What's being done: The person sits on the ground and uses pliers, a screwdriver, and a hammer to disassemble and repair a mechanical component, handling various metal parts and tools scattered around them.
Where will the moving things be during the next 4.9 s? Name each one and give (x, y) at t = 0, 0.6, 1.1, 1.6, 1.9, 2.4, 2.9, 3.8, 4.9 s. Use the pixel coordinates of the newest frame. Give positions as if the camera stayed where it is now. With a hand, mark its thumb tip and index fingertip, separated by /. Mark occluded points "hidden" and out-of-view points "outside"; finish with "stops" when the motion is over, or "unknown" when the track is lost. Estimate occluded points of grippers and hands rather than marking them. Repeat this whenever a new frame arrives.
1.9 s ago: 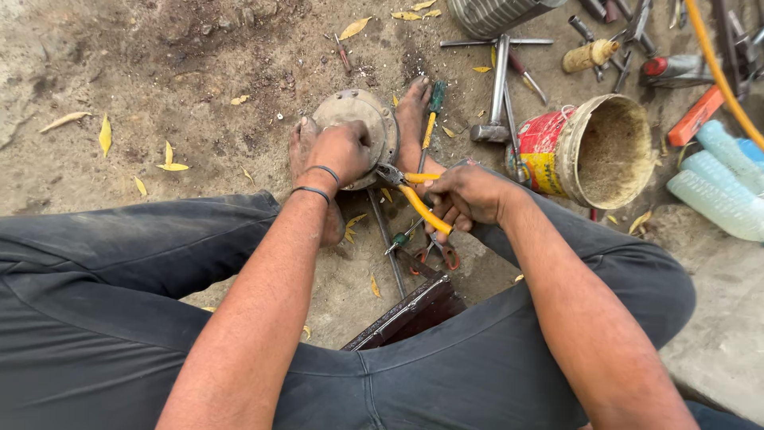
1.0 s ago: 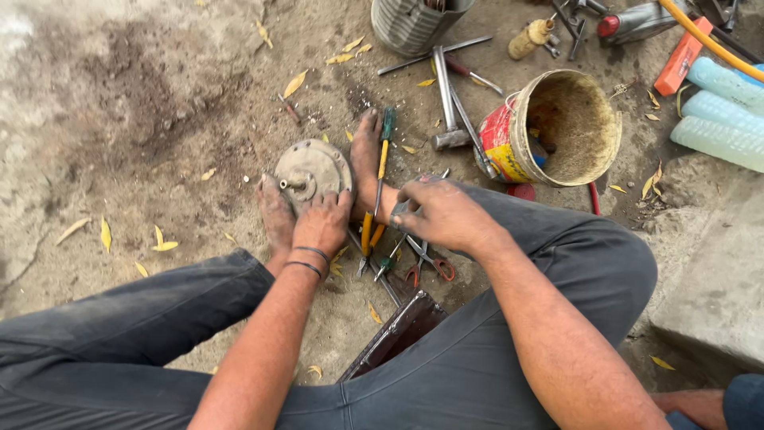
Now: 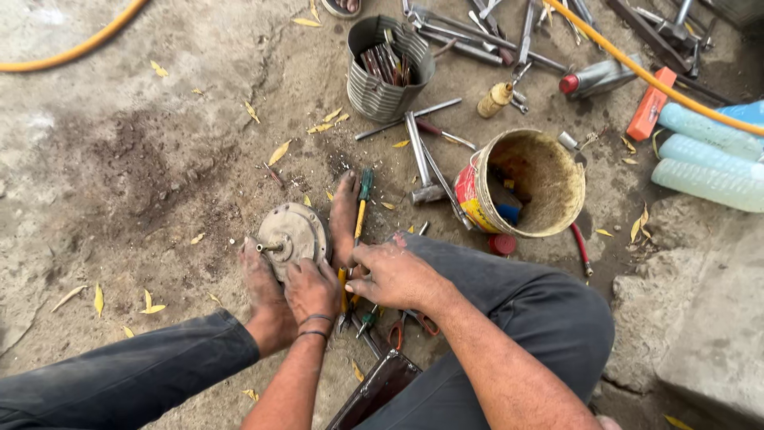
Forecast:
right hand: (352, 289)/(355, 266) (353, 283)/(355, 264) (352, 282)/(357, 264) (352, 276)/(356, 261) stops

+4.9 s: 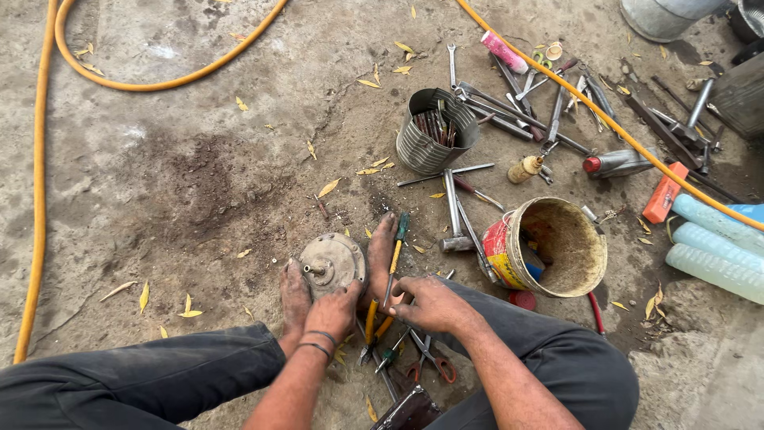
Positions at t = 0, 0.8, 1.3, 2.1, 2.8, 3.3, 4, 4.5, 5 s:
left hand: (347, 300)/(353, 289) (341, 304)/(354, 289) (342, 303)/(352, 291) (348, 301)/(351, 290) (349, 301)/(352, 292) (351, 300)/(351, 296) (355, 301)/(355, 295) (356, 291)/(357, 284) (409, 265)/(410, 232)
right hand: (396, 311)/(400, 295) (394, 314)/(400, 297) (394, 315)/(399, 298) (395, 314)/(401, 298) (395, 314)/(400, 298) (395, 316)/(400, 299) (394, 317)/(399, 300) (396, 313)/(399, 295) (410, 271)/(414, 262)

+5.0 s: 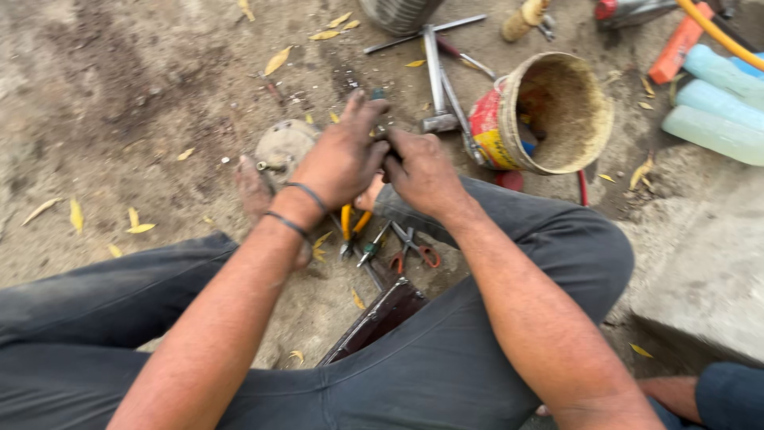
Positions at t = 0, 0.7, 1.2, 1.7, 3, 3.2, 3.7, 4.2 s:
yellow-handled pliers: (351, 227) (351, 227) (351, 227) (351, 227) (351, 227) (340, 225) (345, 230) (330, 228)
left hand: (383, 145)/(381, 101) (298, 185)/(305, 145) (333, 195)/(274, 128) (321, 181)/(251, 124) (298, 150)/(267, 143) (298, 152)/(264, 139) stops
right hand: (385, 152)/(390, 140) (399, 144)/(410, 125) (403, 154)/(410, 140) (388, 169)/(389, 150) (333, 265)/(323, 230) (329, 267)/(321, 234) (333, 273)/(322, 251) (318, 240)/(326, 228)

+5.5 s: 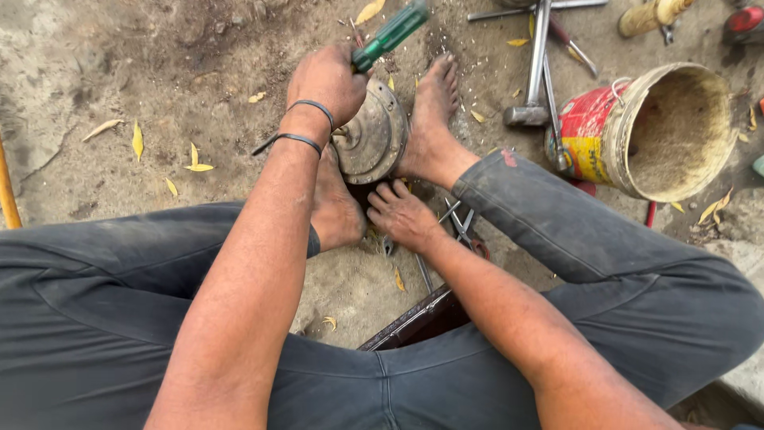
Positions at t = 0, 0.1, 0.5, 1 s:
yellow-handled pliers: (387, 221) (390, 215) (410, 192) (385, 194)
green-handled screwdriver with yellow-sleeved shaft: (340, 78) (334, 89) (311, 122) (320, 134)
left hand: (361, 71)/(357, 62) (359, 81)/(352, 75) (335, 114)/(324, 109) (346, 127)/(340, 122)
right hand: (377, 222)/(370, 210) (387, 222)/(378, 208) (394, 199)/(399, 172) (362, 163)/(368, 176)

